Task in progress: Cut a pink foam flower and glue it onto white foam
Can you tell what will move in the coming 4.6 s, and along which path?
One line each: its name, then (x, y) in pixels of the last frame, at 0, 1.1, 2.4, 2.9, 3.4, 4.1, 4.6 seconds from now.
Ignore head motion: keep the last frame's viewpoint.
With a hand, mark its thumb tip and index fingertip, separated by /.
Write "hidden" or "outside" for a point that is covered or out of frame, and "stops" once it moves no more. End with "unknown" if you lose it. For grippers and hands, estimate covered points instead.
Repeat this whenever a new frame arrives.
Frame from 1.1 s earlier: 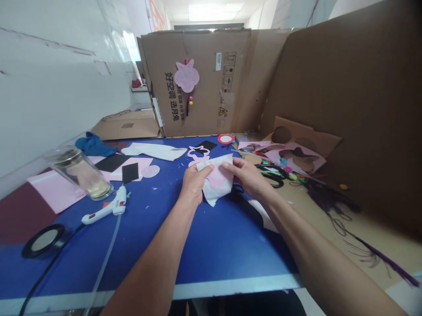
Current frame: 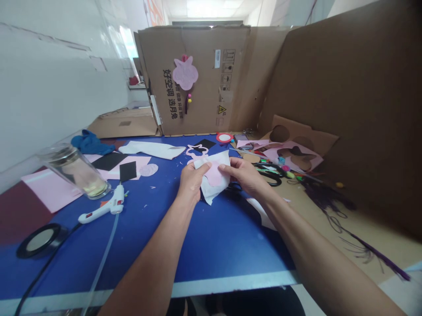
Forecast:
pink foam flower on white foam sheet: (213, 175) (207, 166) (218, 162) (215, 168) (218, 173) (212, 169) (218, 168)
left hand: (215, 162)/(211, 160) (187, 152)/(208, 151) (208, 151)/(213, 155) (216, 162)/(214, 160) (222, 166)/(219, 161) (217, 163)/(212, 159) (222, 166)/(219, 164)
right hand: (218, 167)/(218, 166) (223, 170)/(213, 170) (225, 159)/(226, 159) (229, 153)/(225, 160) (221, 165)/(220, 163) (220, 165)/(225, 170) (222, 163)/(224, 164)

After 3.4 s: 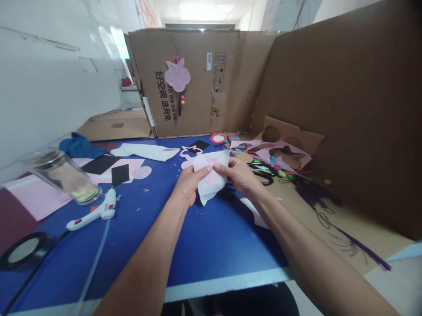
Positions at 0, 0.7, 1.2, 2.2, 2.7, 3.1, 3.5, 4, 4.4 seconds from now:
left hand: (215, 167)/(212, 163) (210, 164)/(205, 160) (215, 167)/(212, 165) (216, 171)/(216, 165) (220, 171)/(215, 165) (212, 164)/(209, 164) (202, 157)/(201, 164) (197, 156)/(198, 160) (204, 157)/(203, 160)
right hand: (213, 166)/(213, 165) (212, 166)/(218, 171) (214, 164)/(217, 165) stops

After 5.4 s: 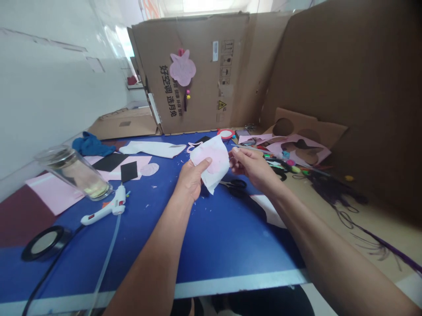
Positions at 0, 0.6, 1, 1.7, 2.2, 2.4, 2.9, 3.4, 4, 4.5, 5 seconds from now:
pink foam flower on white foam sheet: (211, 162) (196, 156) (191, 151) (185, 151) (174, 150) (172, 151) (170, 148) (174, 149) stops
small black-handled scissors: (233, 184) (228, 183) (222, 182) (222, 175) (213, 167) (204, 173) (193, 185) (194, 184) (196, 181) (196, 181) (198, 178)
left hand: (214, 158)/(210, 150) (199, 156)/(189, 143) (195, 153)/(185, 140) (188, 153)/(181, 143) (176, 152)/(171, 145) (173, 152)/(167, 145) (171, 150)/(162, 141) (172, 152)/(168, 145) (174, 154)/(171, 148) (175, 154)/(172, 148) (177, 151)/(173, 144)
right hand: (229, 149)/(229, 161) (239, 189)/(229, 183) (232, 189)/(225, 186) (229, 184)/(220, 177) (210, 172)/(209, 169) (203, 177)/(201, 177) (191, 191)/(190, 192) (190, 189)/(191, 191) (192, 186)/(192, 187) (191, 187)/(192, 187) (192, 184)/(194, 184)

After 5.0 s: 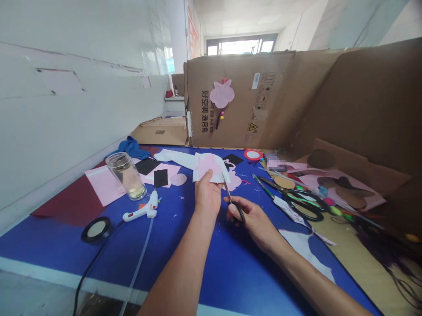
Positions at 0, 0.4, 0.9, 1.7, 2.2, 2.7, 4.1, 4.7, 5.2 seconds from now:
left hand: (212, 169)/(208, 161) (216, 170)/(211, 163) (216, 172)/(215, 166) (218, 172)/(216, 169) (216, 171)/(216, 167) (217, 172)/(218, 169) (213, 171)/(213, 166) (214, 171)/(216, 169) (214, 172)/(217, 169)
right hand: (226, 206)/(223, 203) (231, 204)/(226, 200) (228, 203)/(223, 202) (231, 201)/(223, 199) (230, 202)/(224, 200) (230, 202)/(224, 201) (228, 204)/(222, 202) (232, 201)/(223, 201) (234, 200)/(223, 201)

